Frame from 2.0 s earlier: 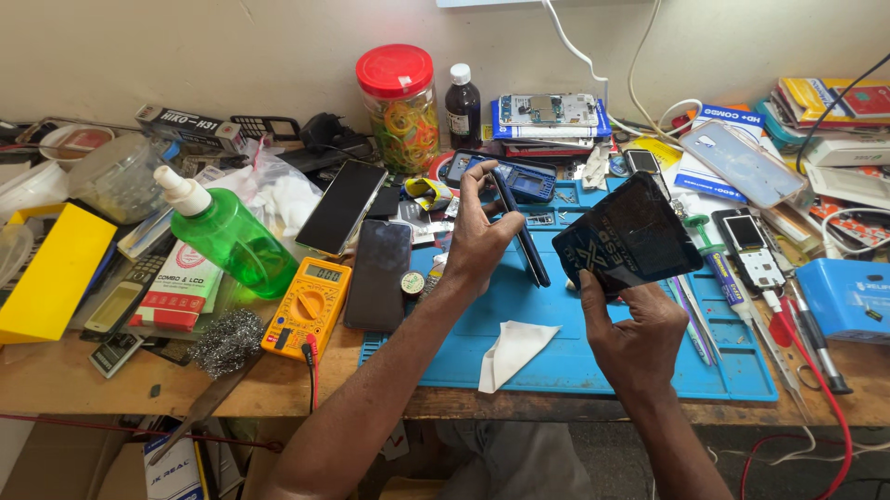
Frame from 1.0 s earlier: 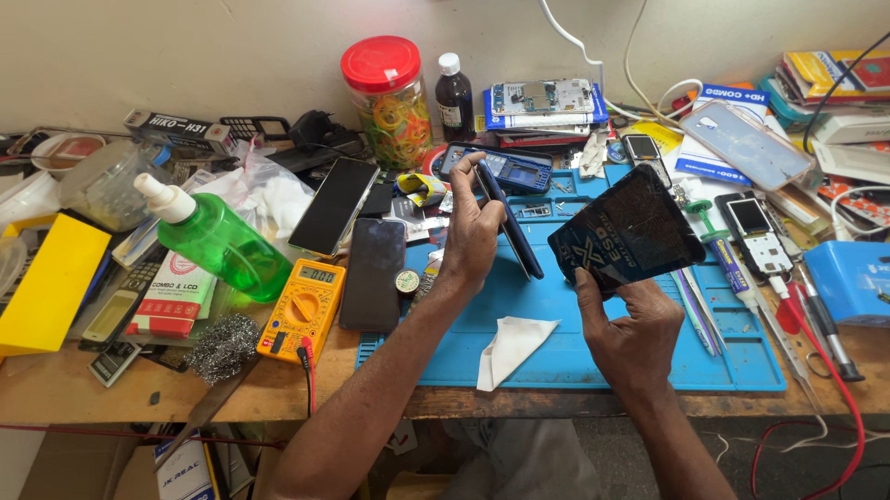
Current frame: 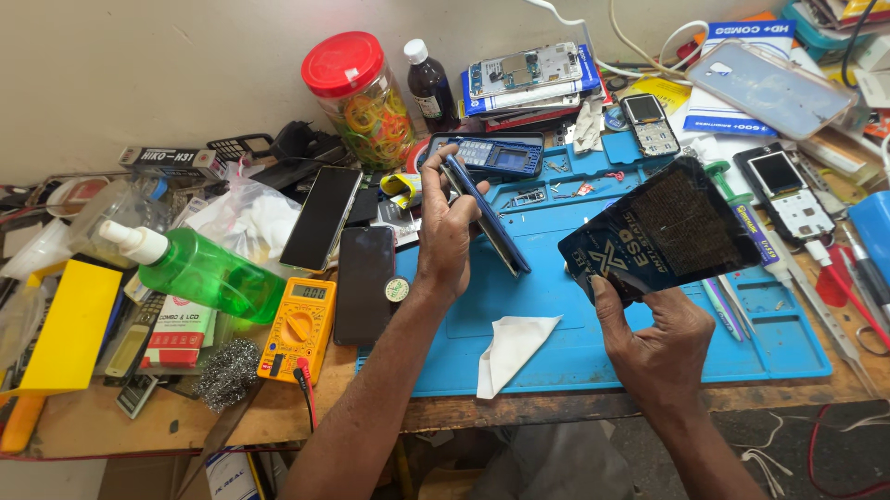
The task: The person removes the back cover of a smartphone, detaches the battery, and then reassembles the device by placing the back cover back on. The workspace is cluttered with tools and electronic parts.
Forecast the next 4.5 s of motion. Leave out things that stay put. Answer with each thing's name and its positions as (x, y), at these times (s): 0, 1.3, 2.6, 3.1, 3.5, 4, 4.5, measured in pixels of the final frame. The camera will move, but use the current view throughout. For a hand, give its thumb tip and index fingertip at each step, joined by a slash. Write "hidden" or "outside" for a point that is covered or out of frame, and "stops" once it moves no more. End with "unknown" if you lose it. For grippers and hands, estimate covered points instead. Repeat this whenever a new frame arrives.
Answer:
black ESD anti-static card: (661, 232) (653, 229) (582, 185) (553, 154) (544, 152) (565, 192) (618, 192)
blue smartphone body with metal inner frame: (491, 217) (544, 229) (528, 213) (544, 221) (549, 227) (559, 232) (547, 222)
smartphone display panel: (483, 218) (535, 230) (520, 214) (536, 223) (541, 228) (552, 233) (539, 222)
left hand: (472, 198)/(452, 146) (537, 239)/(523, 160) (519, 220)/(501, 139) (552, 222)/(520, 142) (558, 227)/(524, 146) (556, 239)/(532, 155) (553, 239)/(527, 152)
right hand: (598, 284)/(604, 274) (599, 273)/(610, 258) (563, 249)/(571, 240) (556, 227)/(563, 186) (557, 215)/(561, 177) (569, 219)/(573, 188) (608, 237)/(624, 210)

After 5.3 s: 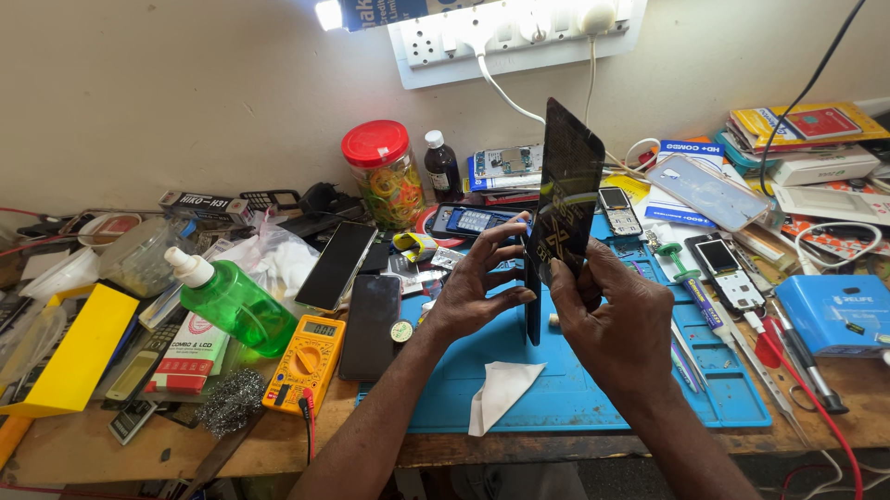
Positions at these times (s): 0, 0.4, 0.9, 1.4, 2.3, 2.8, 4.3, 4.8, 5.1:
black ESD anti-static card: (567, 187) (559, 198) (543, 222) (537, 270) (530, 243) (520, 233) (723, 251) (691, 321) (684, 328)
blue smartphone body with metal inner frame: (535, 292) (536, 292) (535, 297) (528, 290) (523, 277) (520, 275) (593, 307) (569, 335) (565, 337)
smartphone display panel: (528, 292) (530, 292) (528, 298) (522, 291) (517, 278) (513, 275) (590, 312) (568, 340) (565, 343)
left hand: (535, 303)/(524, 230) (537, 301)/(526, 231) (523, 271)/(522, 224) (525, 275)/(507, 218) (517, 268)/(504, 218) (513, 270)/(501, 217) (573, 337)/(588, 272) (543, 343)/(580, 307) (539, 346)/(580, 312)
right hand: (555, 268)/(563, 247) (555, 273)/(561, 244) (552, 293)/(554, 256) (542, 331)/(547, 292) (536, 290)/(540, 252) (529, 275)/(537, 234) (661, 315)/(670, 314) (618, 345)/(625, 331) (614, 350)/(618, 338)

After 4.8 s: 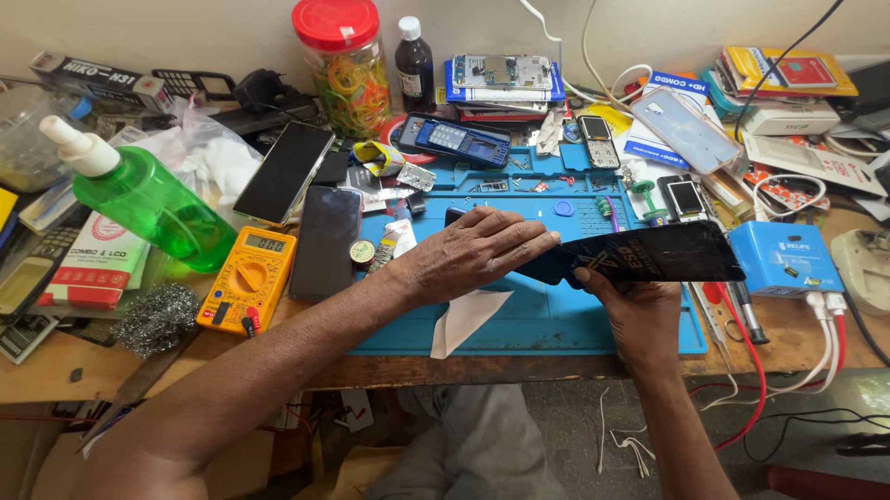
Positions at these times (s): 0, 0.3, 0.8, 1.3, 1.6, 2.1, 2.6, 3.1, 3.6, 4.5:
black ESD anti-static card: (654, 254) (643, 260) (636, 263) (594, 256) (589, 269) (560, 261) (584, 244) (562, 230) (547, 237) (533, 238)
blue smartphone body with metal inner frame: (535, 261) (532, 263) (506, 252) (510, 252) (508, 253) (502, 252) (506, 252) (500, 251) (497, 251) (488, 246)
smartphone display panel: (534, 267) (530, 269) (505, 254) (509, 255) (507, 255) (501, 254) (505, 255) (498, 254) (495, 254) (486, 249)
left hand: (508, 268)/(552, 233) (503, 272)/(551, 239) (481, 254)/(478, 228) (485, 256)/(480, 234) (485, 256)/(480, 234) (487, 258)/(482, 232) (490, 262)/(481, 229) stops
right hand: (580, 274)/(589, 261) (575, 279)/(581, 267) (581, 273)/(589, 262) (576, 266)/(582, 253) (560, 263)/(563, 249) (532, 259)/(532, 247) (548, 258)/(553, 244) (523, 252)/(531, 243) (519, 247)/(530, 235) (498, 245)/(510, 221)

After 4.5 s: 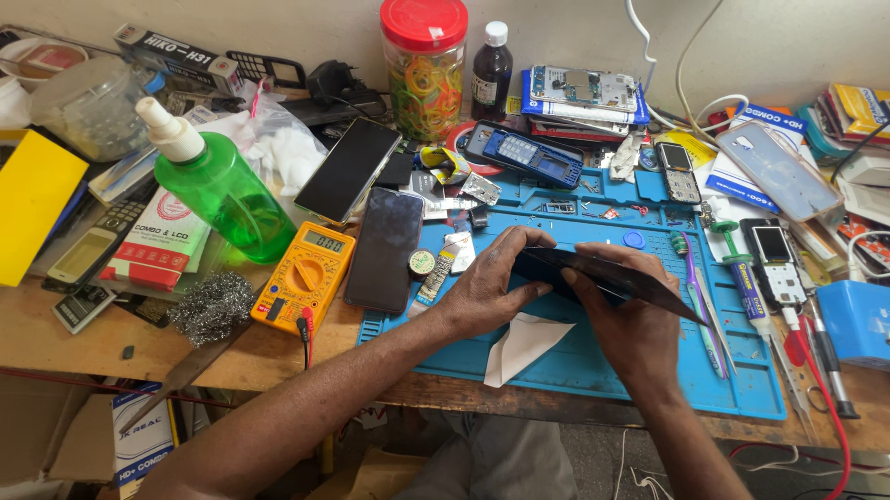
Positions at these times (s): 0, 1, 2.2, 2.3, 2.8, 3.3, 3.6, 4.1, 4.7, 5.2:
black ESD anti-static card: (626, 281) (793, 311) (720, 278) stops
blue smartphone body with metal inner frame: (553, 274) (580, 281) (632, 206) (630, 202) (613, 219) (660, 256) (663, 276) (598, 311) (580, 319) (568, 315)
smartphone display panel: (551, 276) (591, 280) (569, 235) (563, 248) (581, 246) (563, 234) (571, 253) (549, 266) (550, 276) (538, 263)
left hand: (551, 292)/(551, 247) (542, 257)/(545, 243) (574, 289)/(576, 215) (581, 293)/(585, 223) (575, 297)/(583, 215) (576, 306)/(579, 209) (577, 314)/(590, 216) (538, 339)/(556, 246) (529, 340)/(555, 255) (528, 333)/(545, 247)
right hand: (567, 275)/(584, 251) (688, 299)/(712, 293) (612, 270)/(635, 161) (588, 262)/(644, 147) (590, 269)/(630, 150) (646, 300)/(725, 177) (662, 323)/(736, 223) (607, 350)/(644, 274) (585, 366)/(630, 293) (542, 319)/(555, 264)

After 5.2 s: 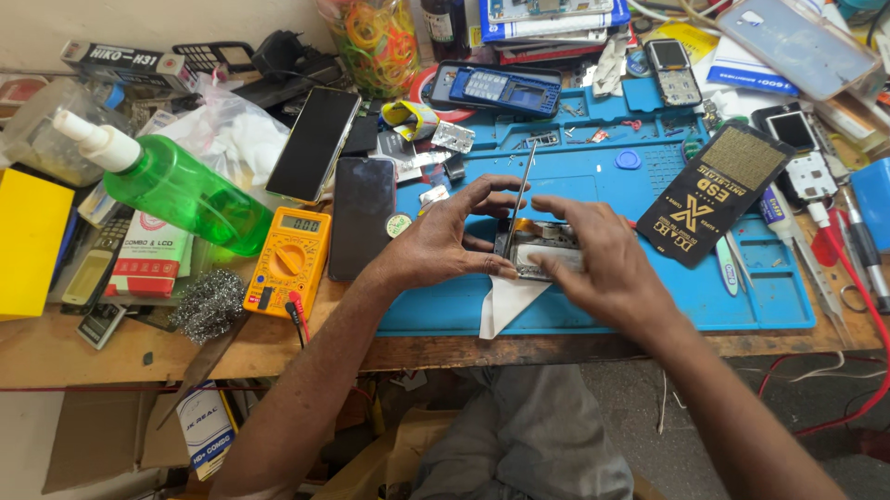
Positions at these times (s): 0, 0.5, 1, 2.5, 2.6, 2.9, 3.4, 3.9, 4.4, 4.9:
blue smartphone body with metal inner frame: (556, 253) (568, 256) (578, 256) (575, 252) (592, 261) stops
smartphone display panel: (519, 204) (521, 204) (517, 202) (513, 202) (510, 201) (503, 203) (510, 205) (534, 217) (538, 225) (554, 225)
clear plastic film: hidden hidden hidden hidden hidden (654, 261) (665, 277) (672, 274) (675, 262) (692, 269)
left hand: (518, 278)/(525, 186) (520, 280)/(527, 187) (520, 278)/(523, 188) (513, 273)/(518, 186) (512, 273)/(517, 186) (506, 276)/(513, 191) (519, 278)/(521, 190) (521, 280)/(535, 199) (521, 296)/(535, 201) (523, 289)/(543, 202)
right hand: (537, 261)/(541, 201) (583, 247)/(567, 240) (625, 248)/(616, 236) (576, 256)/(560, 221) (586, 259)/(571, 237) (669, 272)/(649, 250) (690, 289)/(675, 274) (698, 288)/(679, 264) (715, 271)/(702, 261) (781, 277)/(766, 269)

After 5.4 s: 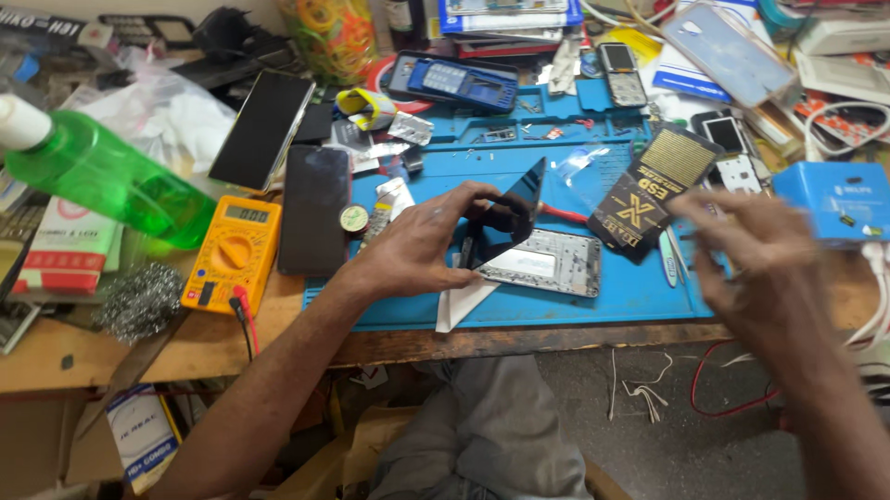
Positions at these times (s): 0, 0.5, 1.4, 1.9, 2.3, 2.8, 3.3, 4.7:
blue smartphone body with metal inner frame: (542, 262) (535, 271) (530, 273) (533, 269) (532, 262) (532, 262) (532, 262) (551, 245)
smartphone display panel: (508, 218) (517, 218) (520, 215) (517, 212) (510, 212) (462, 168) (473, 194) (243, 172)
left hand: (479, 283)/(495, 194) (481, 283)/(500, 192) (482, 279)/(502, 189) (484, 279)/(502, 188) (486, 279)/(500, 187) (481, 237)/(489, 185) (473, 213)/(481, 187) (315, 194)/(332, 146)
right hand: (678, 245)/(660, 214) (538, 241)/(540, 222) (542, 242)/(541, 221) (543, 236)/(546, 216) (542, 217)/(554, 218) (522, 207)/(527, 210) (514, 193)/(516, 203) (581, 278)/(578, 192)

